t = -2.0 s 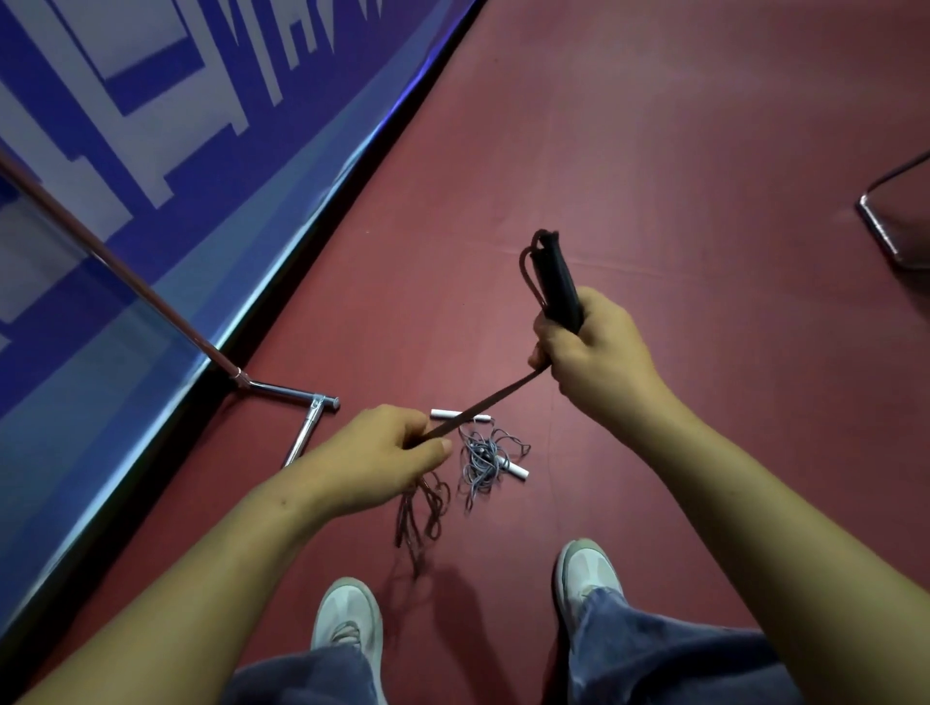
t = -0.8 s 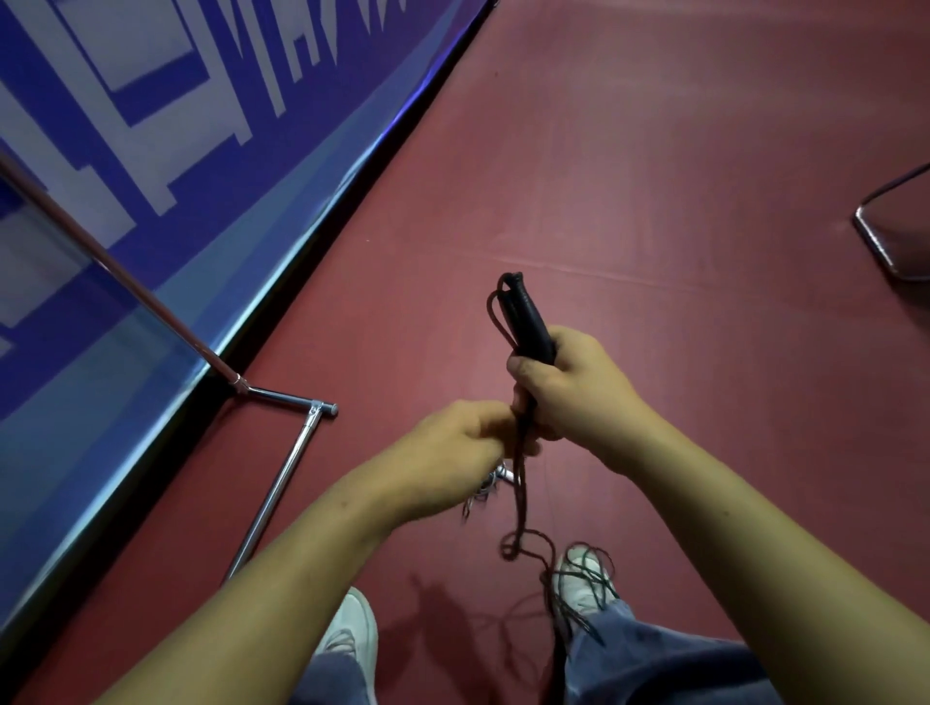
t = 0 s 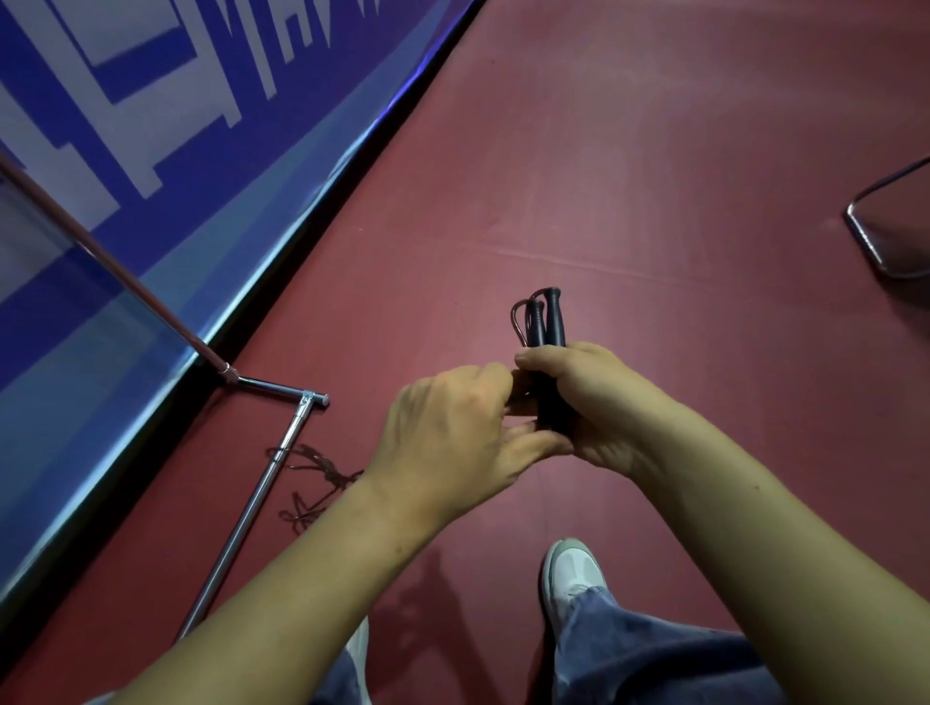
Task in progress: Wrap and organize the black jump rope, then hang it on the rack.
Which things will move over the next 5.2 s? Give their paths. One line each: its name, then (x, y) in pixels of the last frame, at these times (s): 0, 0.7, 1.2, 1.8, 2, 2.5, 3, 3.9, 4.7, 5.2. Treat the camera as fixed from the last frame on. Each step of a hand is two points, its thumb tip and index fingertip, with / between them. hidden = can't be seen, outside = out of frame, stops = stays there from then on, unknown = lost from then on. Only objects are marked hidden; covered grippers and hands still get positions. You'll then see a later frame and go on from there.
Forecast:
black jump rope: (546, 372) (526, 362) (521, 347) (526, 376) (500, 388) (473, 448) (448, 425) (464, 453) (506, 358) (515, 375)
left hand: (574, 441)/(504, 410) (537, 418)/(493, 434) (528, 404)/(487, 433) (496, 426)/(458, 438) (484, 412)/(464, 417) (469, 412)/(449, 398) (430, 417)/(432, 408) (447, 401)/(442, 400) (476, 412)/(492, 434) (478, 430)/(454, 448)
right hand: (512, 358)/(505, 375) (489, 345)/(487, 366) (485, 352)/(484, 345) (520, 378)/(524, 392) (498, 400)/(511, 412) (460, 379)/(482, 478) (428, 473)/(445, 449) (455, 388)/(492, 451) (470, 379)/(497, 355) (492, 374)/(529, 371)

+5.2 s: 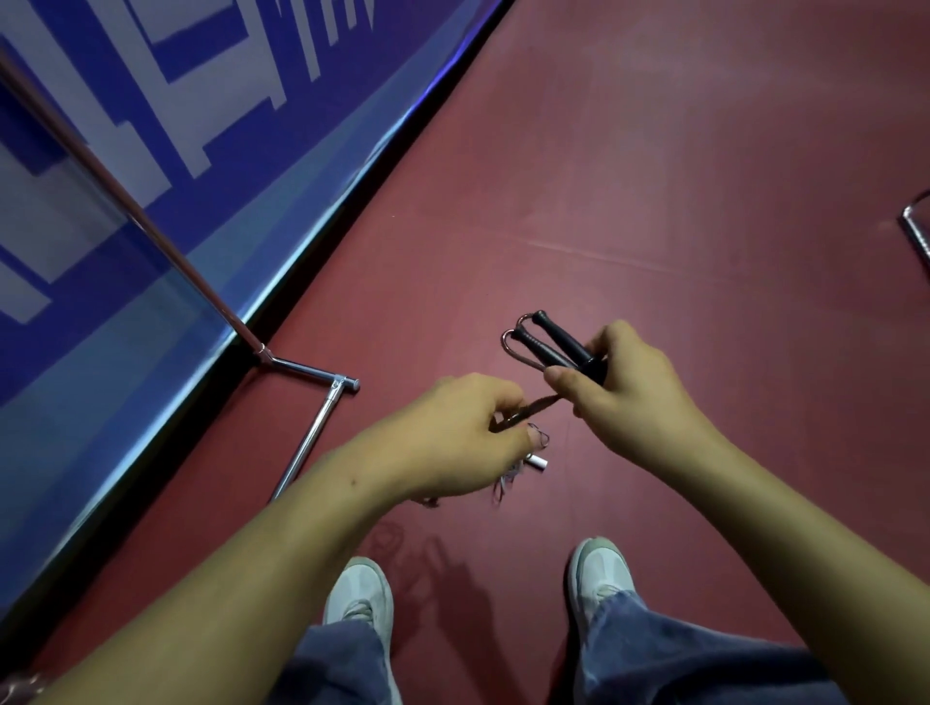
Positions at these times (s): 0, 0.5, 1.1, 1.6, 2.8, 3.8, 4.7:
black jump rope: (574, 368) (524, 442) (497, 460) (562, 354) (555, 352) (543, 403) (574, 372)
left hand: (535, 421)/(510, 438) (516, 405)/(502, 397) (495, 425)/(469, 397) (530, 420)/(535, 466) (545, 397)/(553, 436) (521, 378)/(515, 397) (549, 414)/(519, 444)
right hand: (548, 365)/(586, 364) (527, 460)/(534, 427) (467, 505)/(501, 447) (521, 389)/(558, 350) (588, 307)/(586, 372) (567, 348)/(573, 407) (588, 329)/(603, 370)

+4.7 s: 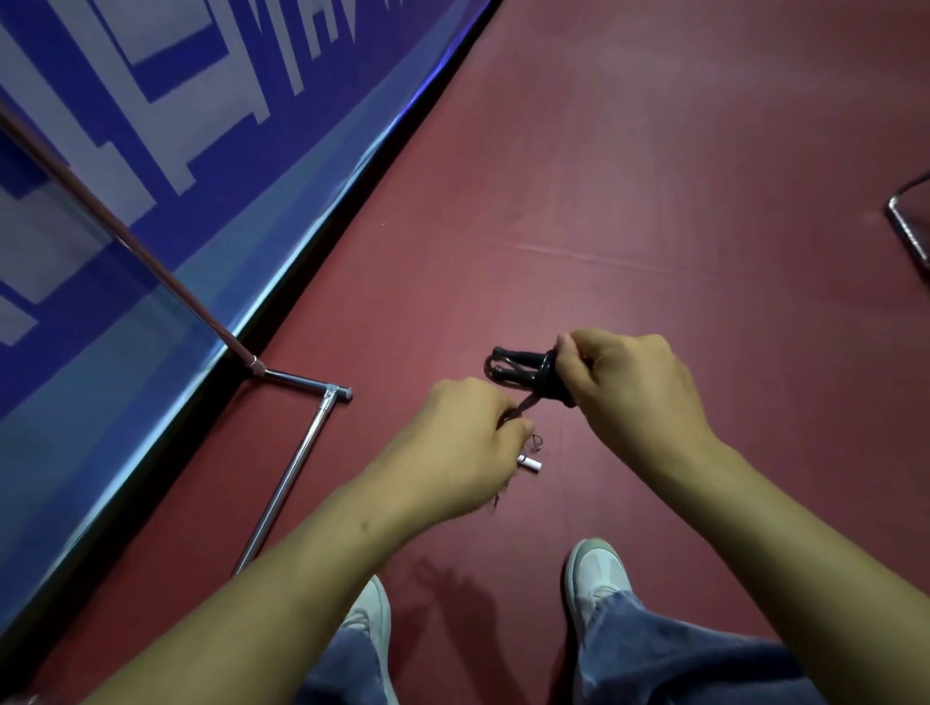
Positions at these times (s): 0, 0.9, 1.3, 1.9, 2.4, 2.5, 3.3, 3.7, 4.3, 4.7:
black jump rope: (548, 376) (557, 334) (549, 356) (511, 452) (545, 329) (542, 340) (498, 443) (529, 342) (509, 338) (525, 382)
left hand: (524, 419)/(496, 450) (535, 372)/(542, 409) (527, 396)/(495, 427) (479, 425)/(483, 426) (493, 368)/(512, 397) (520, 412)/(499, 439) (460, 410)/(470, 415) (487, 384)/(504, 379) (494, 303)/(484, 383) (508, 344)/(493, 401)
right hand: (561, 334)/(578, 374) (593, 287)/(573, 345) (578, 311)/(582, 359) (511, 387)/(535, 434) (588, 282)/(567, 339) (577, 297)/(575, 359) (507, 382)/(530, 427) (561, 298)/(554, 356) (533, 317)/(529, 343) (495, 423)/(494, 379)

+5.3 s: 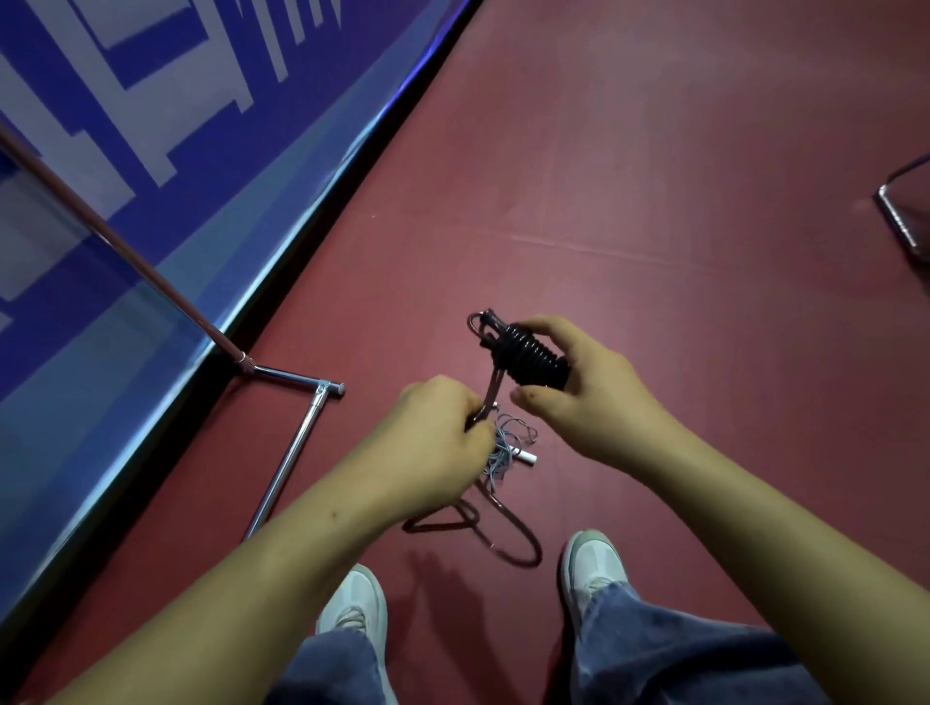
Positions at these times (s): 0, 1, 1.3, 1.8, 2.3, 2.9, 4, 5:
black jump rope: (529, 362) (481, 453) (508, 355) (533, 348) (533, 368) (467, 510) (477, 516) (546, 418)
left hand: (488, 421)/(455, 447) (437, 383)/(444, 397) (481, 408)/(494, 438) (432, 425)/(461, 419) (473, 425)/(479, 448) (455, 399)/(423, 397) (381, 397)/(334, 383) (505, 385)/(495, 418)
right hand: (519, 391)/(510, 330) (488, 482)/(460, 459) (484, 407)/(493, 335) (519, 384)/(509, 324) (521, 394)/(528, 341) (476, 552)/(444, 492) (466, 489)/(490, 521) (545, 367)/(517, 446)

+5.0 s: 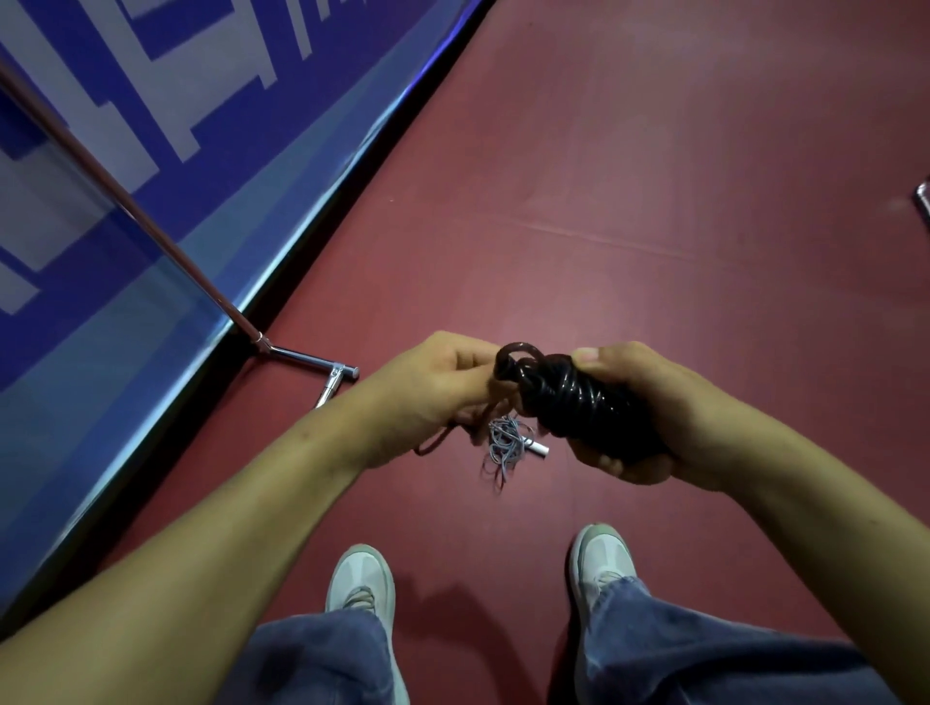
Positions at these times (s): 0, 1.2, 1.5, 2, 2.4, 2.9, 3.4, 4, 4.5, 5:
black jump rope: (578, 406) (550, 362) (541, 376) (543, 379) (562, 366) (550, 372) (552, 369) (551, 373) (540, 421) (527, 426)
left hand: (537, 371)/(524, 404) (493, 379)/(475, 401) (494, 353)/(491, 359) (511, 318)/(521, 319) (500, 348)/(492, 313) (475, 354)/(493, 320) (494, 361)/(506, 337) (509, 356)/(510, 339) (495, 429)/(513, 401) (502, 348)/(497, 369)
right hand: (582, 353)/(547, 433) (523, 394)/(539, 344) (512, 408)/(541, 367) (476, 402)/(550, 371) (515, 381)/(582, 376) (510, 392)/(575, 376) (513, 391)/(580, 366) (507, 402)/(568, 371) (509, 462)/(551, 410) (496, 459)/(526, 422)

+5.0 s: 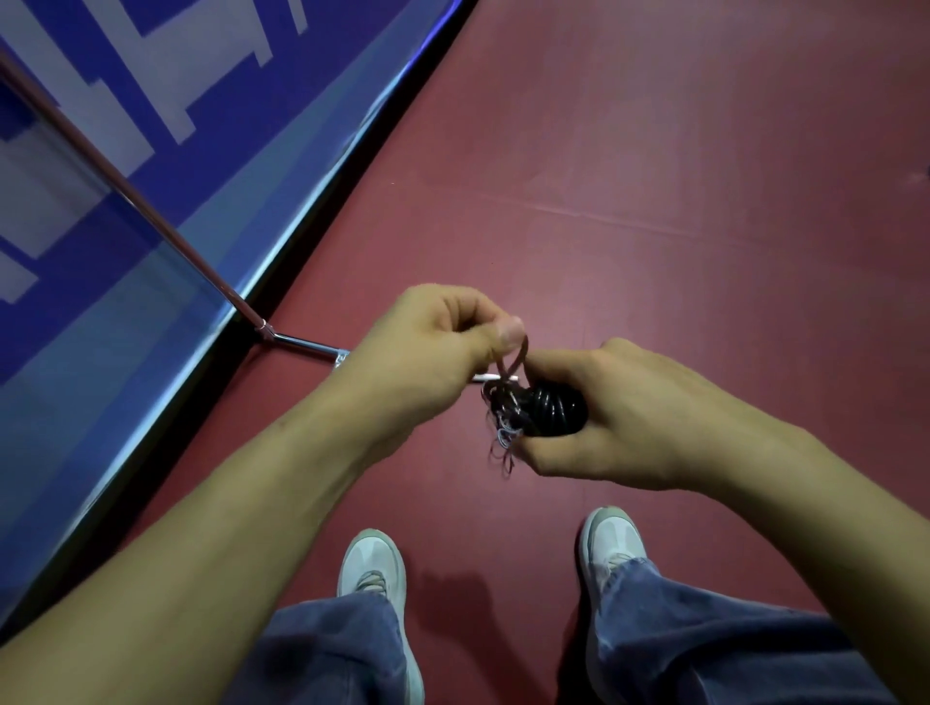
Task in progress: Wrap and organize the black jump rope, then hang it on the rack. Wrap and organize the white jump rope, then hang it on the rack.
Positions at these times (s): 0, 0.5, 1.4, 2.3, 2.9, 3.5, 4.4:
black jump rope: (542, 408) (553, 411) (448, 333) hidden outside outside hidden
left hand: (517, 327)/(513, 348) (514, 246)/(518, 274) (393, 158)/(403, 190) unknown
right hand: (514, 442)/(542, 404) (495, 402)/(528, 420) (382, 354)/(440, 353) unknown

